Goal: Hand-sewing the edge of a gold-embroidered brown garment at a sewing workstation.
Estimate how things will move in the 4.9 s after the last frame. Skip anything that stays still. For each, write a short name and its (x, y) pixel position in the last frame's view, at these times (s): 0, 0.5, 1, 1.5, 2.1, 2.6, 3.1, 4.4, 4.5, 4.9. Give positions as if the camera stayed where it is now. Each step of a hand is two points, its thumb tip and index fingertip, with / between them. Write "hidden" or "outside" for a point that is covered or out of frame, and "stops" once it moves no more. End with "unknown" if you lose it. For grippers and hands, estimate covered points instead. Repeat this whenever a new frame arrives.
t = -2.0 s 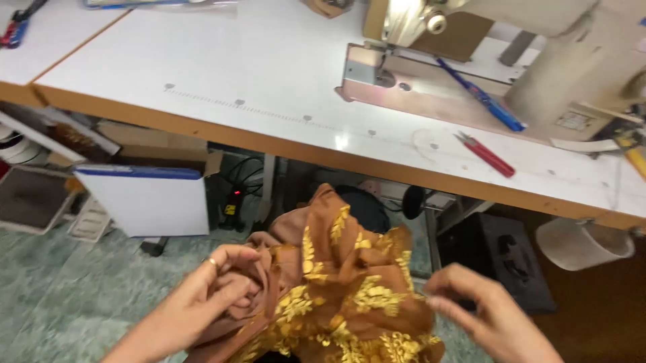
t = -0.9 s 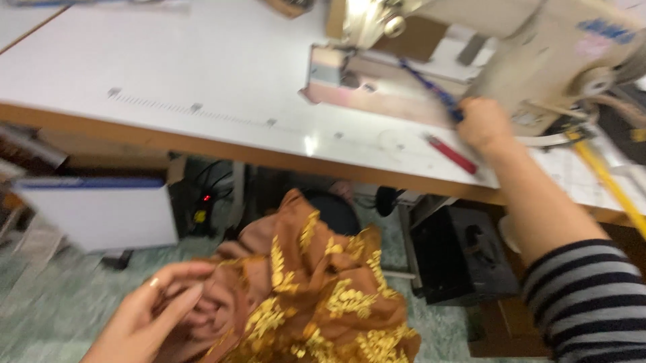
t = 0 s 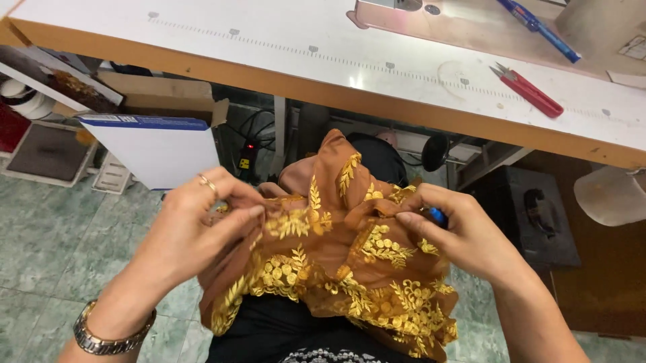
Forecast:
brown garment with gold embroidery: (331, 252) (325, 250) (304, 263) (305, 252) (303, 242) (324, 225) (269, 196) (383, 255) (385, 257) (392, 257)
blue seam ripper: (435, 215) (450, 203) (336, 202) (366, 200) (356, 172) (429, 155) (445, 163) (501, 217) (505, 215) (491, 218)
left hand: (257, 208)/(261, 209) (245, 169)/(256, 166) (285, 178)/(297, 151) (249, 293)/(247, 273) (253, 266)/(200, 227) (203, 214)/(194, 194) unknown
right hand: (401, 216)/(402, 226) (417, 198)/(417, 204) (286, 196)/(285, 212) (327, 184)/(327, 206) (309, 159)/(303, 175) (367, 146)/(368, 165) (373, 175)/(382, 183) (438, 216)/(438, 210) (441, 215)/(433, 193) (427, 236)/(413, 218)

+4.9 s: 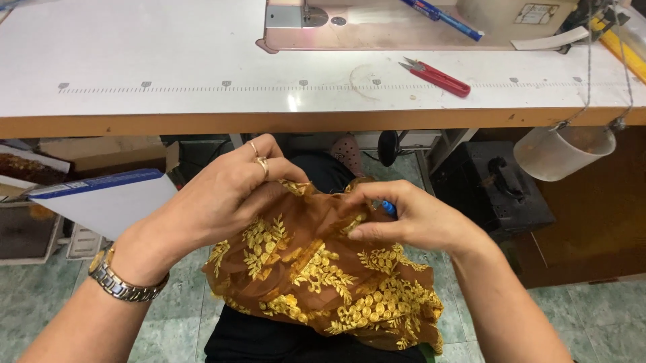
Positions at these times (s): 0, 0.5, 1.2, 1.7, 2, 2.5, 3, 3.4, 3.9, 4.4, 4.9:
brown garment with gold embroidery: (321, 264) (336, 235) (328, 235) (321, 239) (319, 240) (299, 244) (311, 263) (318, 269) (330, 262) (328, 263) (306, 264)
blue seam ripper: (388, 208) (501, 149) (500, 158) (491, 142) (461, 163) (375, 252) (369, 158) (438, 211) (419, 321) (413, 341) (373, 302)
left hand: (284, 184)/(306, 182) (330, 169)/(331, 131) (311, 140)/(304, 162) (311, 179)/(314, 132) (281, 163)/(273, 166) (275, 170)/(276, 141) (279, 182)/(291, 187) (252, 238)/(269, 245) (346, 287)/(349, 256) (277, 312)/(261, 322) (296, 272)/(279, 263)
right hand: (350, 236)/(339, 221) (443, 165)/(439, 161) (445, 178)/(436, 171) (432, 155)/(432, 158) (411, 179)/(411, 178) (336, 255)/(343, 228) (349, 176)/(328, 147) (389, 220)/(381, 224) (379, 312)/(365, 308) (373, 341)/(370, 330) (332, 299)/(346, 283)

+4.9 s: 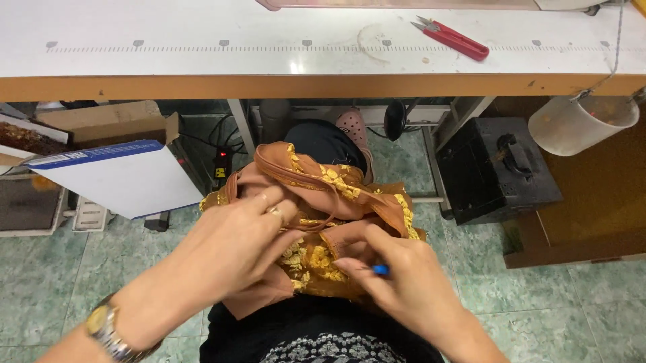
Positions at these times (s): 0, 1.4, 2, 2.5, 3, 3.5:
brown garment with gold embroidery: (313, 232) (318, 231) (358, 241) (305, 242) (207, 238) (291, 262)
blue seam ripper: (381, 270) (387, 271) (569, 230) (390, 187) (321, 199) (208, 172)
left hand: (302, 240)/(285, 230) (327, 236)/(298, 225) (380, 117)/(380, 162) (242, 110)/(252, 139) (157, 109)/(152, 99) (152, 147)/(161, 184)
right hand: (339, 266)/(353, 252) (363, 262)/(380, 273) (516, 219)/(501, 206) (362, 182)/(357, 182) (278, 201)/(270, 185) (240, 185)/(220, 176)

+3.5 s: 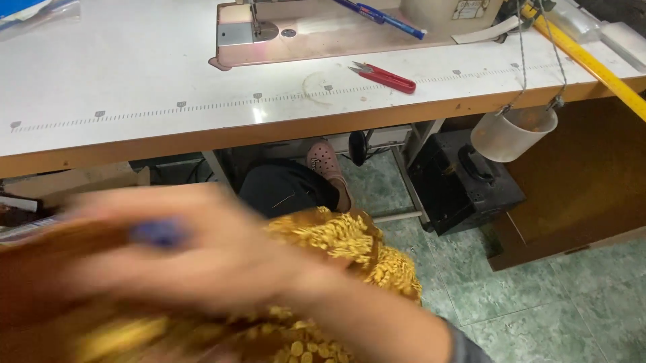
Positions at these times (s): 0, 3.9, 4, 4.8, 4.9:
brown garment with gold embroidery: (252, 302) (290, 297) (292, 292) (301, 304) (302, 304)
blue seam ripper: (156, 233) (440, 262) (439, 262) (429, 266) (428, 267)
right hand: (187, 240)/(170, 234) (408, 241)/(397, 248) (406, 242)/(396, 248) (399, 252)/(382, 256) (394, 256)/(382, 254)

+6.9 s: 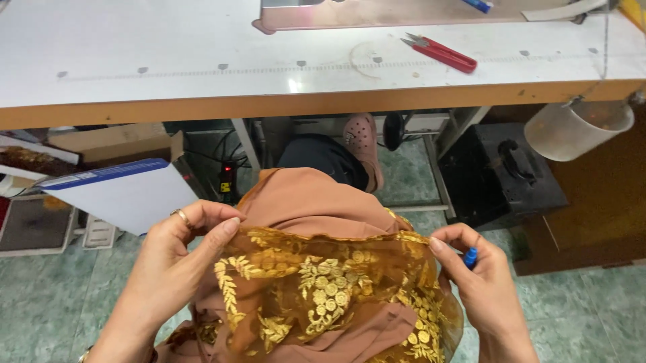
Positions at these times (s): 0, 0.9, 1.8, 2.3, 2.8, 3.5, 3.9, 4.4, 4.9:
brown garment with gold embroidery: (323, 277) (311, 278) (312, 278) (313, 277) (314, 277) (317, 278) (286, 274) (314, 270) (318, 273)
blue seam ripper: (470, 257) (473, 254) (471, 257) (470, 255) (469, 255) (467, 253) (442, 239) (428, 244) (445, 241)
left hand: (233, 220)/(239, 225) (211, 220)/(233, 230) (213, 224)/(235, 234) (241, 253)/(245, 242) (228, 232)/(242, 246) (233, 241)/(242, 242) (140, 189)/(148, 195) (373, 229)/(364, 211) (352, 231)/(351, 231)
right hand: (433, 239)/(430, 248) (437, 238)/(434, 247) (434, 241)/(424, 229) (430, 243)/(427, 243) (432, 244)/(428, 244) (430, 238)/(427, 242) (395, 222)/(393, 226) (382, 226)/(382, 233) (400, 222)/(394, 232)

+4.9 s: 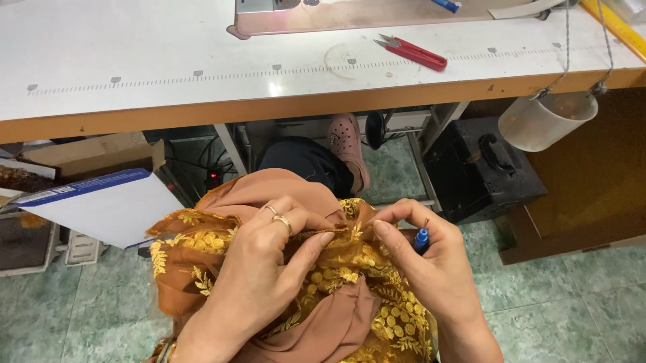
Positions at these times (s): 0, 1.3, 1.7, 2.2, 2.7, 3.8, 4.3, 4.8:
brown garment with gold embroidery: (298, 277) (297, 272) (302, 267) (299, 257) (292, 267) (290, 271) stops
blue seam ripper: (421, 238) (426, 254) (399, 211) (368, 210) (384, 235) (395, 233) (398, 230) (409, 229)
left hand: (328, 233)/(328, 234) (331, 256)/(338, 251) (326, 267)/(339, 260) (305, 247)/(313, 246) (325, 238)/(325, 237) (320, 225)/(318, 256) (331, 243)/(328, 244) (315, 231)/(324, 249)
right hand: (376, 222)/(372, 232) (382, 241)/(385, 249) (364, 230)/(341, 241) (349, 258)/(341, 254) (339, 237)/(356, 236) (343, 232)/(345, 236) (351, 223)/(350, 237) (365, 221)/(356, 231)

